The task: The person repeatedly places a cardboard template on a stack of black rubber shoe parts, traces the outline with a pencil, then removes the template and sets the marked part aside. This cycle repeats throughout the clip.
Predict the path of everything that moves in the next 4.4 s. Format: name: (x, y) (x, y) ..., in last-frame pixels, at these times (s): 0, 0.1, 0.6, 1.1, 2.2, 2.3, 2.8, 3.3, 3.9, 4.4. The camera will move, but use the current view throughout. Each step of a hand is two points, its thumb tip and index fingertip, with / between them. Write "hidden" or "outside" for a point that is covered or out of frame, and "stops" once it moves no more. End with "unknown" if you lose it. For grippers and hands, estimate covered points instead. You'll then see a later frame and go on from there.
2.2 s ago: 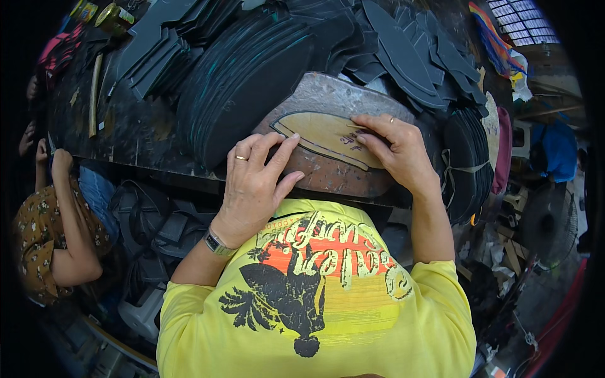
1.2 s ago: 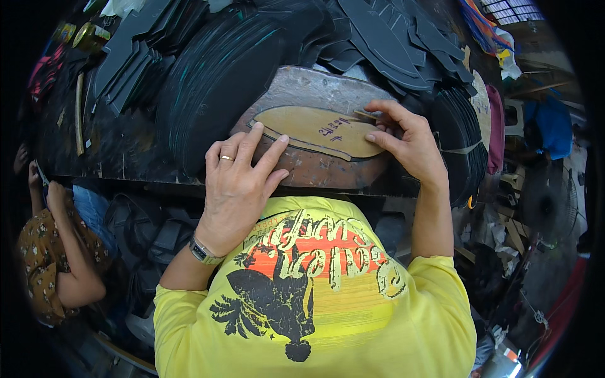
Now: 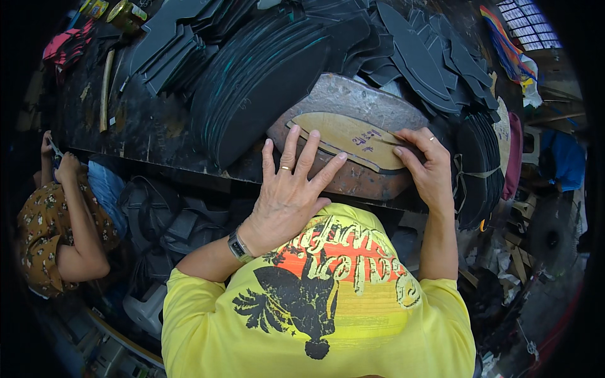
thin pencil: (397, 139) (395, 138) (395, 136) (394, 137) (402, 140) (403, 139) (442, 129) (408, 163) (402, 158) (392, 160)
left hand: (324, 202)/(344, 157) (322, 202)/(345, 157) (317, 199)/(351, 160) (317, 196)/(360, 159) (315, 182)/(362, 160) unknown
right hand: (398, 151)/(400, 135) (398, 150)/(400, 135) (392, 149)/(394, 133) (391, 148)/(393, 131) (400, 153)/(403, 140) (400, 154)/(402, 140) (436, 141)/(426, 135) (394, 167)/(391, 159) (391, 164)/(387, 160) (382, 163)/(381, 156)

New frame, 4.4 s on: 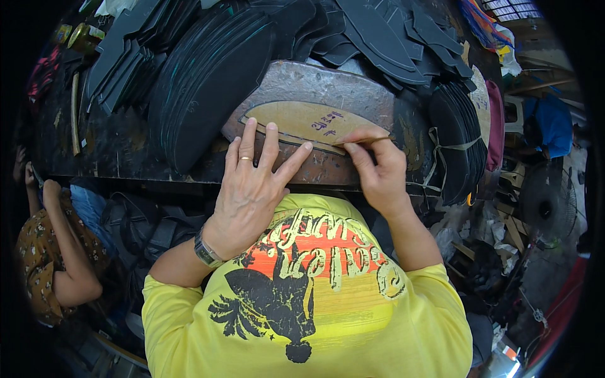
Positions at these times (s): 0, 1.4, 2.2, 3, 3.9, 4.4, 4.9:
tan cardboard template: (312, 125) (312, 125) (312, 125) (312, 125) (411, 9) (424, 23) (431, 56)
thin pencil: (359, 142) (306, 125) (281, 99) hidden hidden hidden (475, 119)
black leaf-shaped rubber piece: (310, 140) hidden hidden hidden (372, 21) stops
black leaf-shaped rubber piece: hidden hidden hidden (227, 103) (227, 103) (262, 110) (329, 137)
left hand: (283, 187)/(308, 145) (287, 183)/(307, 146) (288, 180)/(309, 151) (285, 179)/(306, 150) (214, 133)/(201, 88) (219, 138)/(217, 125) (306, 120)/(305, 107)
right hand: (349, 146)/(347, 138) (300, 130)/(296, 120) (269, 111)/(263, 102) (257, 122)/(252, 114) (420, 44)/(419, 29) (449, 61)/(450, 49) (447, 113)/(448, 87)

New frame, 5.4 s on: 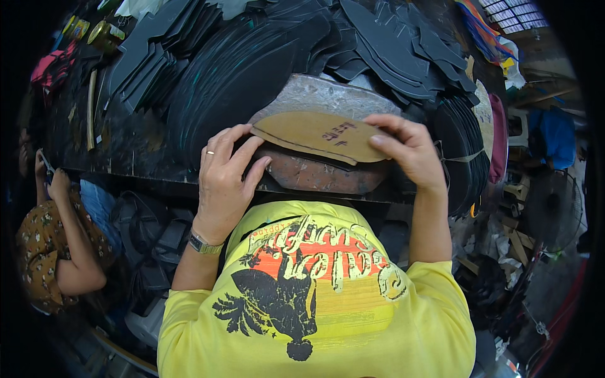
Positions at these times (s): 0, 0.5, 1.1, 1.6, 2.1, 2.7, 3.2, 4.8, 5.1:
tan cardboard template: (321, 135) (318, 137) (526, 110) (459, 78) (430, 72) (324, 170) (328, 170) (340, 175) (340, 175)
thin pencil: (422, 128) (368, 128) (517, 146) (485, 120) (472, 109) (376, 149) hidden hidden hidden
black leaf-shaped rubber piece: (384, 43) (384, 43) (384, 43) (384, 43) (384, 43) (384, 43) (384, 43) (347, 48) (316, 54)
black leaf-shaped rubber piece: (320, 158) (320, 158) (324, 144) (325, 147) (327, 149) (261, 129) stops
left hand: (262, 159)/(259, 137) (257, 142)/(259, 128) (266, 156)/(266, 139) unknown
right hand: (371, 140)/(364, 122) (365, 142)/(365, 121) (514, 148)/(514, 140) (474, 125)/(477, 118) (460, 116)/(461, 108) (373, 157)/(371, 148) (373, 161)/(374, 152) (408, 96)/(409, 69) (360, 135)/(373, 99)

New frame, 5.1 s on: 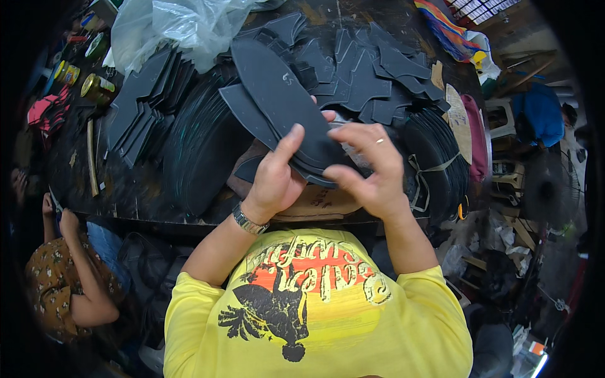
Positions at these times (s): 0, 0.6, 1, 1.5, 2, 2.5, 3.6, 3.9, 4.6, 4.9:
tan cardboard template: (320, 202) (320, 202) (320, 202) (320, 202) (320, 202) (320, 202) (306, 203) (309, 202) (307, 181) (305, 179)
thin pencil: hidden hidden (413, 91) (338, 126) (332, 137) (326, 149) (337, 162) (337, 151) (339, 145) (343, 145)
black leaf-shaped rubber piece: (282, 97) (290, 101) (361, 71) (360, 68) hidden hidden hidden hidden hidden hidden
black leaf-shaped rubber piece: hidden (266, 124) (277, 115) (275, 113) (334, 74) (358, 74) hidden hidden hidden hidden
black leaf-shaped rubber piece: (253, 121) (262, 143) (264, 144) (261, 143) (286, 153) (287, 152) (359, 79) stops
black leaf-shaped rubber piece: (250, 170) (250, 170) (250, 170) (250, 170) (250, 170) (250, 170) (250, 170) (295, 168) (284, 158) (277, 156)
left hand: (294, 124)/(318, 104) (290, 149)/(298, 125) (290, 153)/(293, 127) (297, 157)/(301, 132) (286, 149)/(298, 128) (270, 139)/(291, 120) (217, 191)/(204, 157) (213, 185)/(197, 146) (213, 181)/(203, 150) (214, 180)/(203, 154)
right hand: (329, 166)/(335, 132) (342, 129)/(343, 120) (397, 92)/(397, 90) (333, 137)/(333, 124) (385, 94)/(384, 82) (325, 158)/(320, 140) (333, 189)/(334, 156) (332, 185)/(334, 149) (327, 170)/(328, 151) (327, 165)/(325, 155)

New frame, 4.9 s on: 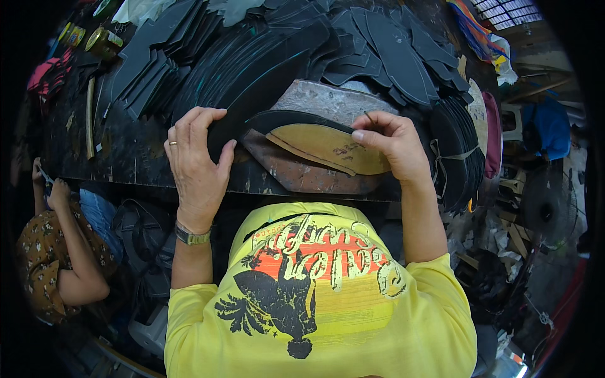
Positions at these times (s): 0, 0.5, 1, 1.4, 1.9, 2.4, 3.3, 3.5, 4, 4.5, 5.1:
tan cardboard template: (329, 148) (329, 151) (320, 147) (315, 160) (318, 161) (332, 196) (313, 142) (318, 144) stops
thin pencil: (371, 119) (365, 129) (360, 139) (354, 139) (355, 142) (353, 132) (349, 113) (326, 108) (260, 101) (323, 67) (261, 101)
black leaf-shaped rubber piece: (307, 119) (397, 99) (408, 132) stops
black leaf-shaped rubber piece: (257, 99) (262, 100) (255, 105) (270, 121) (307, 128) (317, 133) (336, 120) stops
black leaf-shaped rubber piece: hidden hidden hidden hidden hidden hidden (244, 99) (244, 99) (249, 93) (303, 93) hidden
black leaf-shaped rubber piece: hidden hidden hidden hidden hidden hidden hidden hidden hidden (247, 90) (246, 107)
left hand: (227, 143)/(220, 111) (228, 135)/(218, 124) (215, 127)/(213, 122) (239, 147)/(234, 138) (279, 143)/(280, 125) (289, 125)/(298, 106) (263, 159)/(264, 138) (231, 150)/(222, 120) (228, 150)/(225, 127) (228, 146)/(216, 122) (227, 149)/(212, 118)
right hand: (353, 138)/(351, 127) (435, 121)/(434, 114) (355, 165)/(362, 135) (352, 162)/(357, 135) (349, 168)/(356, 137) (378, 188)/(375, 173) (350, 129)/(349, 107) (314, 111)/(303, 83) (275, 100)/(249, 79) (324, 72)/(311, 51) (271, 89)/(256, 76)

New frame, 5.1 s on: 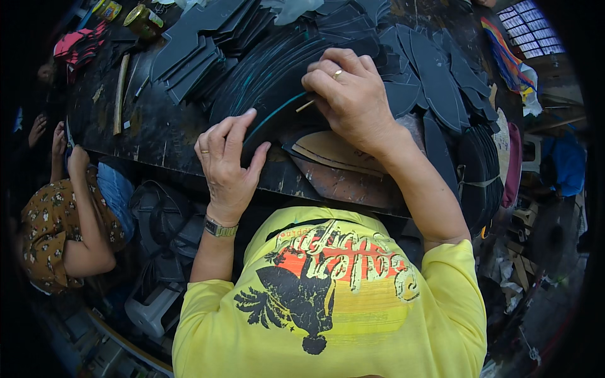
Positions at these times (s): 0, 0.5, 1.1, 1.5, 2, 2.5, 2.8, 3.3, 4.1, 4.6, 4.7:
thin pencil: (306, 105) (352, 91) (423, 126) (459, 150) (313, 89) (461, 170) (380, 119) (306, 85) (396, 95) (333, 98) (368, 90)
black leaf-shaped rubber piece: (288, 109) (329, 108) (343, 114) (343, 114) (343, 114) (343, 114) (343, 114) (343, 114) (343, 114) hidden hidden
black leaf-shaped rubber piece: hidden (282, 84) (402, 89) (435, 153) (438, 148) hidden hidden hidden hidden hidden hidden
black leaf-shaped rubber piece: hidden hidden hidden (293, 84) (292, 97) (430, 153) (430, 153) (430, 153) (430, 153) hidden hidden
black leaf-shaped rubber piece: hidden hidden hidden hidden hidden (285, 89) (285, 89) (284, 104) (345, 127) (319, 133) (319, 133)
black leaf-shaped rubber piece: hidden hidden hidden hidden hidden hidden hidden hidden (286, 86) (286, 112) (291, 106)
left hand: (264, 146)/(255, 114) (261, 143)/(251, 110) (254, 144)/(256, 121) (257, 141)/(262, 119) (262, 141)/(260, 115) (260, 137)/(255, 109) (260, 139)/(258, 111) (267, 143)/(248, 107) (253, 135)/(255, 109) (254, 144)/(252, 123) (242, 139)/(239, 120)
right hand: (317, 95)/(305, 79) (358, 83)/(343, 62) (456, 126)/(457, 108) (453, 152)/(456, 137) (327, 78)/(317, 66) (457, 167)/(460, 159) (387, 119)/(380, 96) (319, 87)/(304, 67) (388, 102)/(378, 88) (342, 90)/(327, 78) (371, 86)/(360, 74)

